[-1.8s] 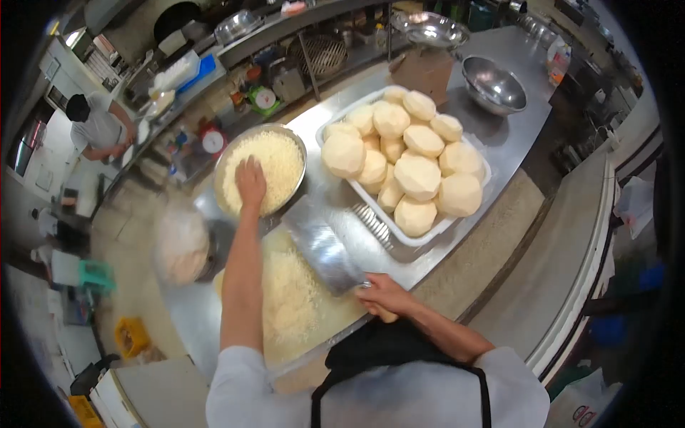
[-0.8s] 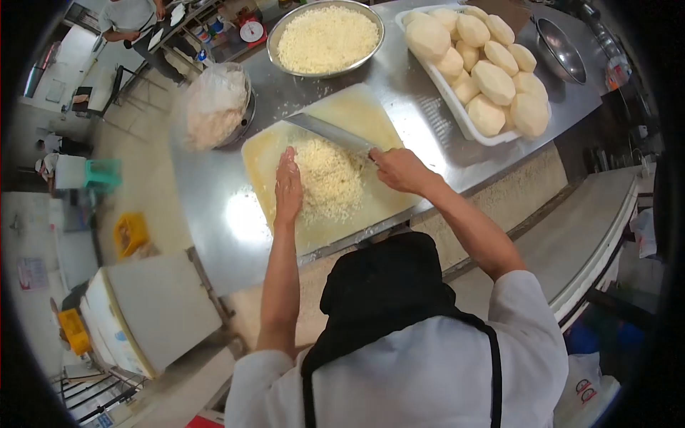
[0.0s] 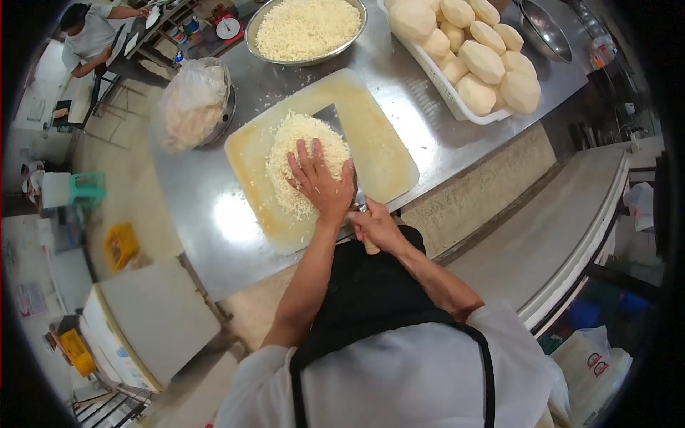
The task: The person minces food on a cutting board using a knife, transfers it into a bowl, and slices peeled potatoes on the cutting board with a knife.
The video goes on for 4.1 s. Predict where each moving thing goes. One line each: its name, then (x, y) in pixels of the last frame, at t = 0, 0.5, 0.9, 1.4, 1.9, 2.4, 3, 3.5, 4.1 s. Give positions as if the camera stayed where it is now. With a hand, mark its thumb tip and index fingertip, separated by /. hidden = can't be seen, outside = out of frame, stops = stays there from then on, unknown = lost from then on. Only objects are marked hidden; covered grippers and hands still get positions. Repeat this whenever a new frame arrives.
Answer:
steel cleaver with wooden handle: (345, 155) (369, 138) (363, 38) (392, 134) (304, 144) (395, 142) (343, 169) (353, 57) (426, 130)
pile of minced potato: (306, 163) (322, 144) (327, 19) (305, 159) (300, 179) (307, 168) (298, 159) (313, 38) (325, 159)
left hand: (349, 164)/(316, 141) (375, 149)/(346, 119) (352, 24)/(324, 1) (264, 126)/(261, 117) (255, 179)/(251, 165) (339, 200)/(300, 166) (341, 170)/(308, 151) (347, 45)/(308, 19) outside
right hand: (350, 213)/(347, 209) (383, 219)/(380, 214) (369, 81)/(367, 89) (443, 180)/(436, 170) (355, 178)/(347, 169) (421, 182)/(414, 176) (360, 233)/(354, 222) (364, 114)/(354, 112) (458, 181)/(450, 181)

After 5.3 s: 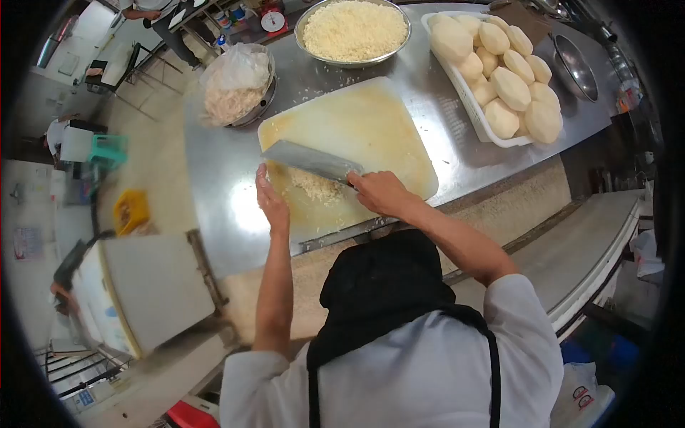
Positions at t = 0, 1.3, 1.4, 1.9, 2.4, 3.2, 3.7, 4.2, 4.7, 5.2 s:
steel cleaver with wooden handle: (315, 162) (360, 145) (370, 105) (407, 128) (308, 110) (352, 179) (342, 91) (411, 147) (409, 138) (412, 149)
pile of minced potato: (317, 184) (349, 107) (366, 60) hidden hidden hidden hidden hidden hidden hidden
left hand: (266, 177)/(267, 163) (355, 127)/(320, 110) (364, 86)/(327, 66) (321, 41)/(314, 39) (326, 208)/(284, 183) (326, 193)/(293, 179) (336, 64)/(304, 37) (367, 15)/(353, 3) outside (471, 63)/(466, 27)
right hand: (361, 192)/(355, 180) (372, 193)/(373, 200) (382, 156)/(378, 164) (439, 185)/(431, 176) (358, 125)/(352, 120) (373, 226)/(373, 223) (366, 171)/(364, 165) (435, 196)/(426, 193) (435, 181)/(429, 181) (426, 178)/(422, 181)

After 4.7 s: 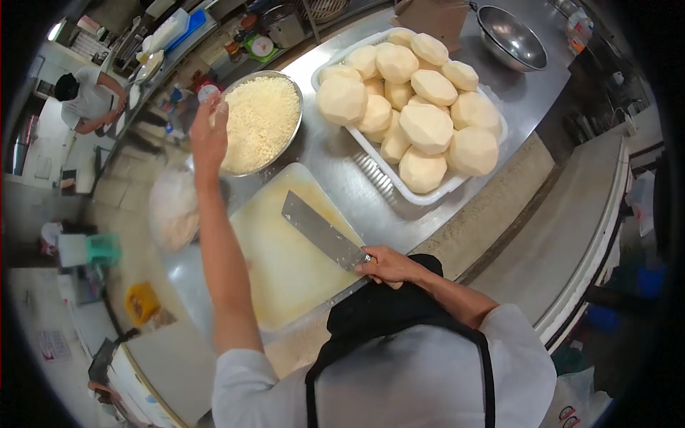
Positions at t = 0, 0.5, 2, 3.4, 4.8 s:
steel cleaver with wooden handle: (323, 232) (331, 240) (274, 260) (259, 259) (266, 269)
peeled potato: (341, 100) (343, 92) (264, 274) (281, 279) (281, 282)
left hand: (228, 107)/(221, 93) (368, 119)/(348, 79) (247, 282)/(242, 281) (264, 275)/(263, 265) (263, 275)/(262, 269)
right hand: (357, 269)/(355, 266) (350, 265)/(350, 265) (304, 289)/(315, 276) (290, 282)/(303, 278) (298, 298)/(314, 297)

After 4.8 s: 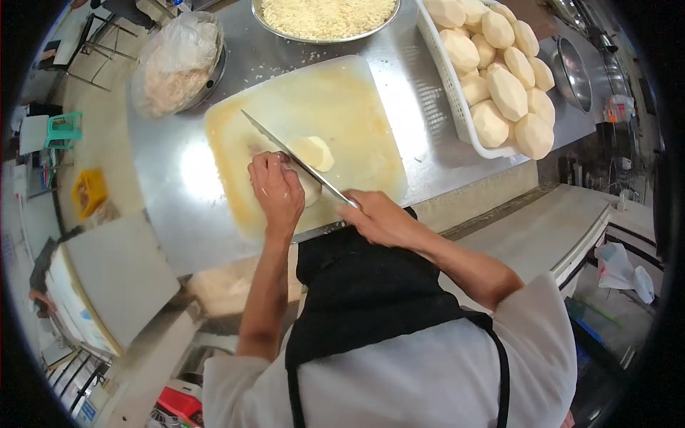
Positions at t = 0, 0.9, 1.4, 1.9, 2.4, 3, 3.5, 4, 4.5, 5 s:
steel cleaver with wooden handle: (298, 160) (288, 156) (305, 174) (299, 172) (290, 169) (282, 167) (308, 139) (354, 122) (367, 109) (302, 167)
peeled potato: (299, 184) (297, 185) (294, 187) (293, 188) (292, 191) (295, 193) (250, 186) (246, 170) (246, 170) (279, 177)
stack of potato slices: (314, 153) (314, 153) (314, 153) (314, 153) (314, 153) (314, 153) (314, 153) (317, 149) (323, 128) (315, 136)
left hand: (284, 169)/(284, 160) (281, 176)/(282, 163) (277, 175)/(279, 162) (279, 179)/(281, 167) (279, 181)/(280, 170) (282, 179)/(277, 170) (249, 186)/(224, 169) (336, 160)/(324, 126) (340, 130)/(334, 107) (262, 159)/(260, 154)
right hand: (338, 209)/(347, 213) (325, 199)/(336, 206) (354, 227)/(362, 228) (346, 223)/(356, 226) (332, 216)/(342, 216) (319, 206)/(326, 203) (354, 189)/(357, 197) (381, 177)/(385, 180) (389, 174)/(384, 164) (345, 212)/(345, 203)

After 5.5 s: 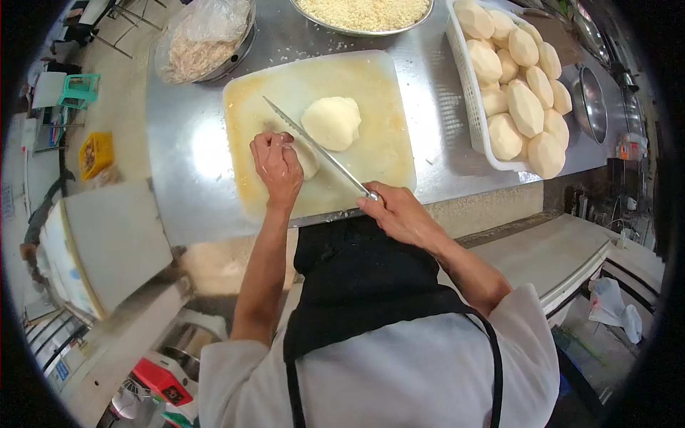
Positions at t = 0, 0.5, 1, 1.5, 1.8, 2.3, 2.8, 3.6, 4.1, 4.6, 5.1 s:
steel cleaver with wooden handle: (319, 148) (295, 133) (286, 130) (286, 134) (283, 132) (286, 139) (289, 144) (279, 140) (292, 143) (296, 142) (292, 156)
peeled potato: (299, 159) (297, 157) (298, 157) (294, 160) (296, 160) (293, 162) (294, 164) (287, 167) (268, 180) (282, 161) (284, 162)
left hand: (285, 146)/(287, 141) (283, 147)/(288, 140) (283, 146)/(285, 137) (283, 149)/(284, 140) (282, 150)/(282, 141) (281, 154)/(282, 141) (280, 154)/(279, 143) (279, 149)/(276, 143) (263, 183)/(262, 171) (278, 187)/(270, 164) (269, 160)/(275, 146)
right hand: (358, 201)/(363, 199) (329, 177)/(335, 174) (320, 172)/(332, 174) (326, 186)/(338, 192) (317, 175)/(328, 178) (325, 194)/(335, 196) (325, 196)/(334, 197) (308, 181)/(320, 184) (326, 189)/(333, 184) (333, 190)/(336, 192) (330, 208)/(337, 201)

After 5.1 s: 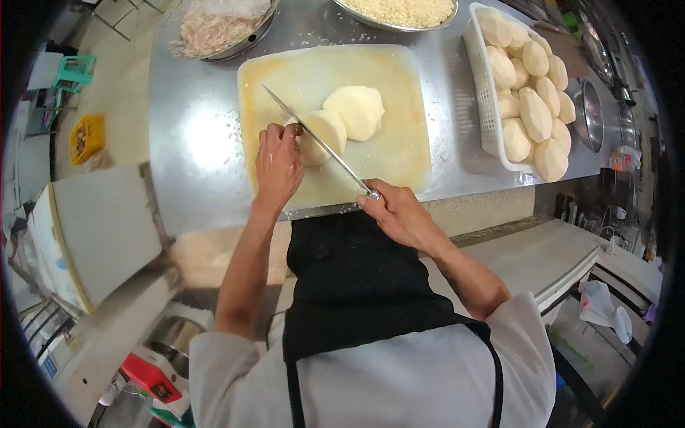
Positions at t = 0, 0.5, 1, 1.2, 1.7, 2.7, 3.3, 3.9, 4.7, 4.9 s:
steel cleaver with wooden handle: (319, 141) (305, 128) (297, 122) (296, 127) (296, 127) (292, 129) (283, 125) (280, 133) (279, 139) (275, 133)
peeled potato: (306, 148) (306, 146) (305, 144) (305, 147) (306, 148) (299, 150) (298, 152) (292, 159) stops
left hand: (289, 145)/(297, 130) (289, 145)/(295, 129) (289, 146)/(294, 132) (289, 146)/(292, 134) (289, 150)/(292, 142) (288, 148)/(289, 139) (284, 152)/(287, 141) (282, 155)/(285, 146) (282, 162)/(282, 151) (282, 161)/(282, 150)
right hand: (360, 198)/(362, 191) (331, 172)/(340, 174) (333, 170)/(341, 173) (330, 178)/(339, 181) (327, 181)/(338, 182) (332, 186)/(341, 189) (314, 173)/(325, 175) (317, 189)/(325, 185) (306, 184)/(317, 185) (305, 184)/(315, 180)

